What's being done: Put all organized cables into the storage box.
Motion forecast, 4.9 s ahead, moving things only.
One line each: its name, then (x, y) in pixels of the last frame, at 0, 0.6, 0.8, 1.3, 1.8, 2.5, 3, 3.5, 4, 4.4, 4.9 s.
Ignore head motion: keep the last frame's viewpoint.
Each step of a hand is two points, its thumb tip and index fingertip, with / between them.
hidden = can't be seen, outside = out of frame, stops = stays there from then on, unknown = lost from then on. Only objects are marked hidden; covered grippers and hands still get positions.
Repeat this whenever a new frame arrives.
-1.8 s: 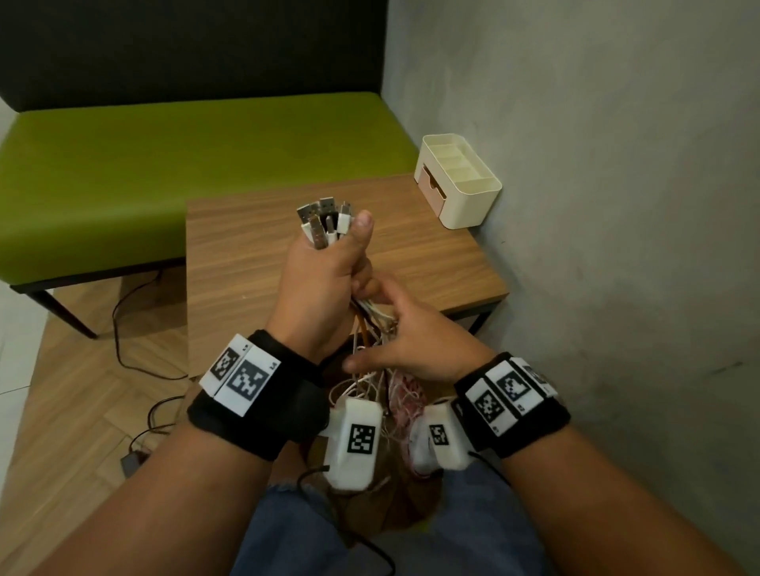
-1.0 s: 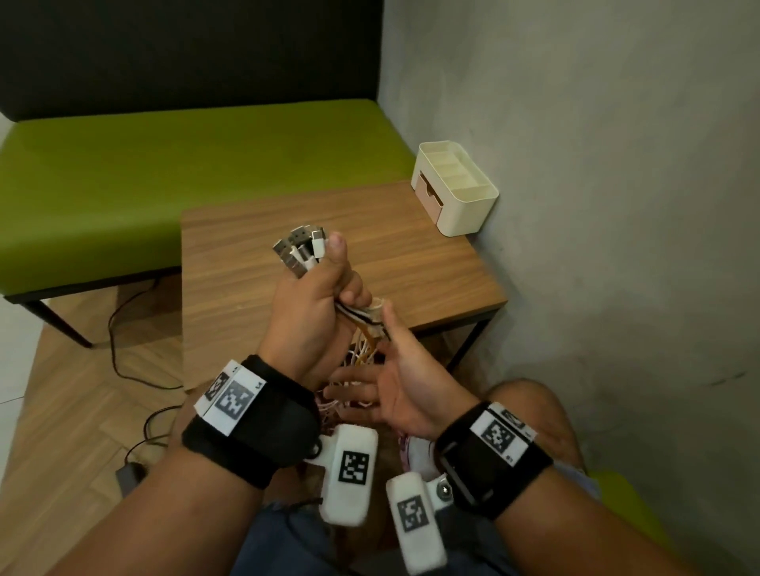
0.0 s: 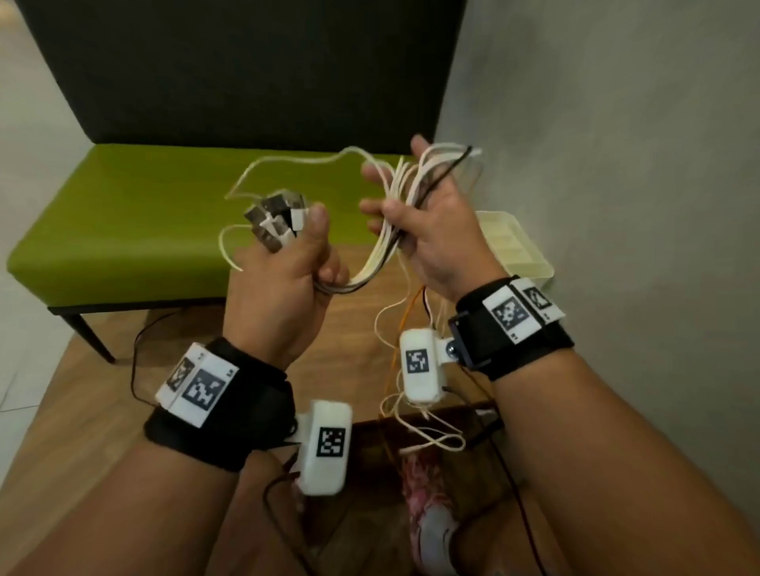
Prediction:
bundle of white, orange and black cables: (382, 249) (368, 329) (370, 328) (363, 326) (374, 265) (381, 293) (366, 291) (351, 268) (372, 264) (382, 263) (370, 276)
left hand: (320, 209)/(316, 235) (340, 316)/(339, 330) (342, 317)/(343, 336) (331, 307)/(332, 320) (336, 259)/(341, 268) (358, 268)/(364, 283) (342, 263)/(342, 277) (332, 256)/(340, 276) (354, 272)/(365, 291) (336, 253)/(341, 270) (340, 277)/(334, 291)
right hand: (388, 207)/(418, 147) (425, 372)/(476, 351) (393, 401)/(456, 370) (407, 386)/(409, 378) (435, 222)/(431, 206) (403, 356)/(454, 320) (417, 352)/(408, 342) (404, 252)/(395, 219) (376, 280)/(374, 276) (388, 246)/(408, 204) (400, 223)/(410, 228)

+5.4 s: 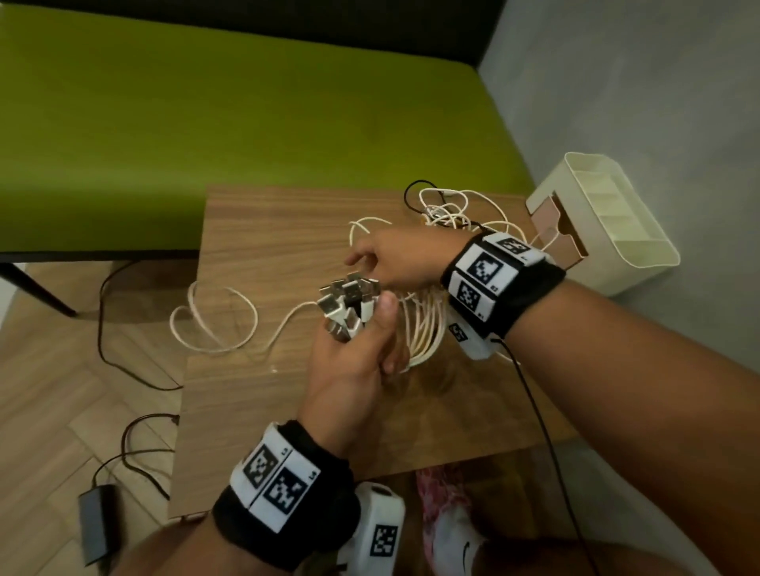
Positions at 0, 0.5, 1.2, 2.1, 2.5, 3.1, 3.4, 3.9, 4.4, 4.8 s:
bundle of white, orange and black cables: (416, 309) (403, 297) (420, 271) (419, 265) (432, 260) (427, 290) (439, 287) (448, 278) (439, 289) (451, 306)
left hand: (391, 294)/(393, 338) (368, 279)/(371, 316) (372, 268)/(363, 304) (390, 270)/(379, 298) (408, 261)/(410, 307) (384, 254)/(373, 289) (375, 251)/(364, 290) (410, 263)/(400, 299) (369, 246)/(365, 268) (398, 267)/(387, 284)
right hand: (353, 282)/(342, 264) (377, 265)/(381, 262) (543, 173)/(546, 169) (504, 228)/(498, 219) (414, 363)/(385, 282) (418, 263)/(436, 274) (454, 296)/(433, 222) (388, 346)/(394, 335) (421, 334)/(417, 315) (472, 326)/(455, 307)

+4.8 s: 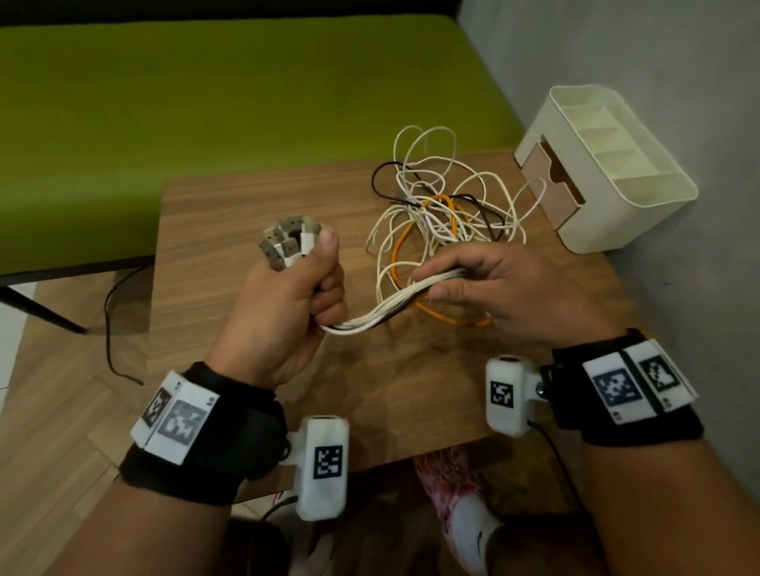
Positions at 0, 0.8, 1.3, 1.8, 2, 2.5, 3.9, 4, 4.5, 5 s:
bundle of white, orange and black cables: (404, 273) (411, 244) (414, 265) (393, 239) (411, 258) (400, 257) (386, 239) (374, 235) (383, 244) (373, 281)
left hand: (335, 234)/(325, 257) (419, 299)/(418, 295) (419, 329)/(412, 322) (384, 271)/(376, 273) (412, 314)/(412, 314) (394, 291)/(393, 294) (385, 242)/(395, 222) (378, 236)/(389, 235) (412, 253)/(386, 228) (320, 206)/(316, 230)
right hand: (430, 294)/(413, 275) (446, 280)/(434, 223) (423, 288)/(403, 279) (427, 297)/(422, 201) (427, 288)/(412, 177) (406, 292)/(405, 278) (403, 286)/(411, 177) (401, 314)/(414, 172) (384, 334)/(404, 184) (414, 283)/(407, 241)

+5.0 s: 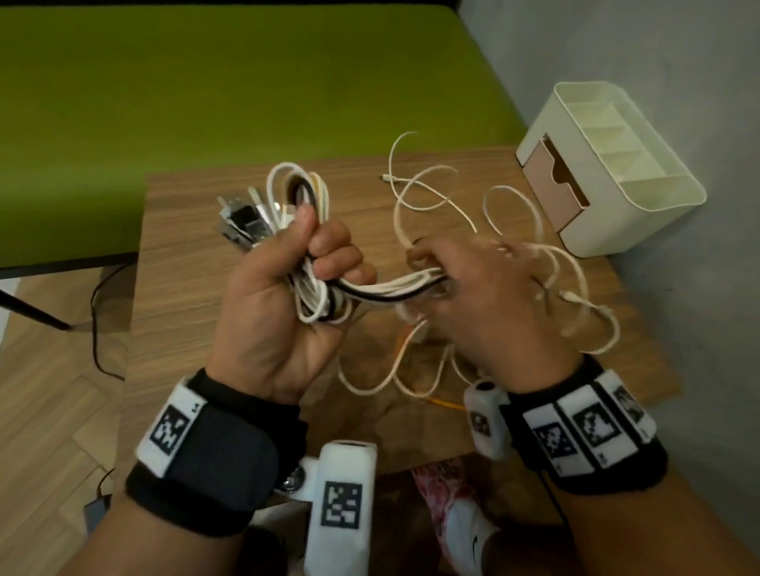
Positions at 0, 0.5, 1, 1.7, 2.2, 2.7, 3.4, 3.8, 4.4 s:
bundle of white, orange and black cables: (368, 289) (368, 283) (368, 291) (365, 286) (357, 283) (355, 275) (381, 282) (409, 257) (416, 267)
left hand: (311, 210)/(306, 235) (336, 218)/(318, 234) (322, 212)/(311, 234) (315, 210)/(312, 233) (358, 226)/(358, 239) (321, 215)/(319, 233) (373, 231)/(374, 243) (420, 271)/(427, 268) (446, 312)/(433, 275)
right hand: (411, 289)/(405, 245) (415, 319)/(425, 168) (383, 321)/(383, 267) (425, 292)/(395, 264) (364, 318)/(378, 302) (396, 337)/(396, 203) (426, 254)/(466, 233) (402, 276)/(455, 146) (411, 218)/(389, 188)

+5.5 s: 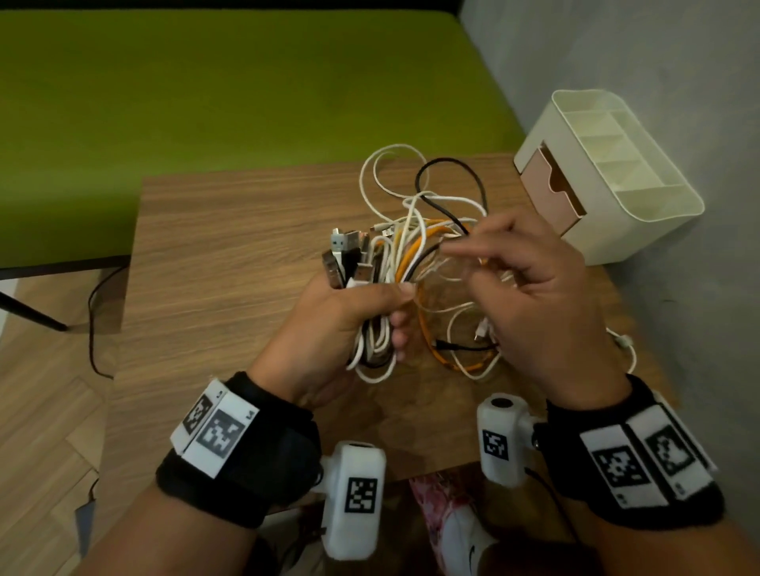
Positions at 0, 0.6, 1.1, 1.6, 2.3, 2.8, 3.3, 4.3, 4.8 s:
bundle of white, orange and black cables: (398, 261) (409, 284) (438, 304) (417, 290) (384, 277) (432, 356) (399, 307) (422, 296) (429, 298)
left hand: (418, 293)/(407, 303) (417, 337)/(403, 336) (427, 333)/(393, 351) (417, 353)/(385, 332) (357, 309)/(328, 315) (438, 432)/(402, 423) (445, 384)/(423, 333) (456, 310)/(459, 266) (481, 322)/(489, 281)
right hand: (460, 267)/(440, 239) (449, 274)/(448, 260) (590, 266)/(594, 231) (543, 294)/(529, 286) (557, 289)/(588, 247) (425, 374)/(401, 281) (437, 316)/(462, 320) (477, 277)/(438, 247) (461, 288)/(421, 264)

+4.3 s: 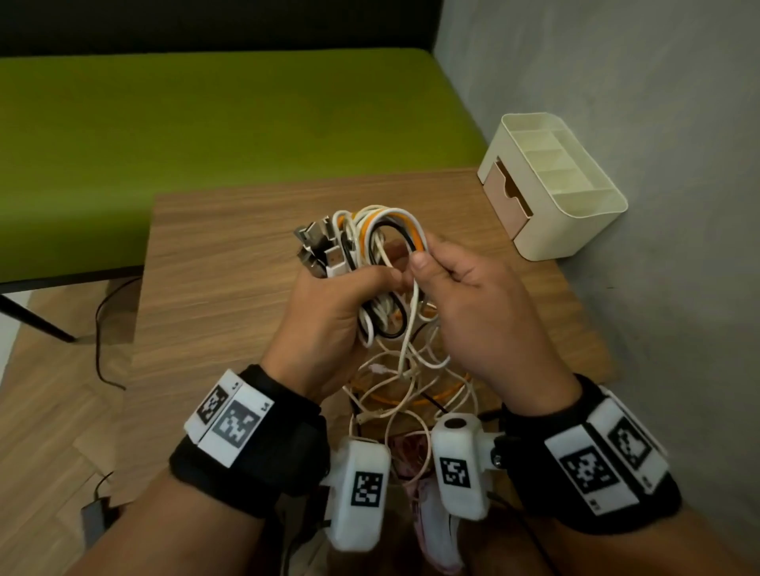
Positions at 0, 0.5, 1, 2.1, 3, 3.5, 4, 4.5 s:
bundle of white, orange and black cables: (378, 267) (382, 268) (337, 268) (356, 268) (343, 260) (358, 267) (386, 275) (405, 279)
left hand: (402, 275)/(408, 247) (418, 281)/(426, 254) (354, 238)/(349, 249) (379, 245)/(372, 252) (360, 237)/(355, 241) (383, 236)/(383, 244) (410, 269)/(419, 263) (427, 292)/(431, 283)
right hand: (414, 249)/(387, 229) (405, 258)/(378, 244) (365, 341)/(362, 304) (385, 351)/(379, 299) (403, 350)/(427, 245) (431, 279)/(419, 265) (416, 279)/(440, 228) (406, 310)/(444, 201)

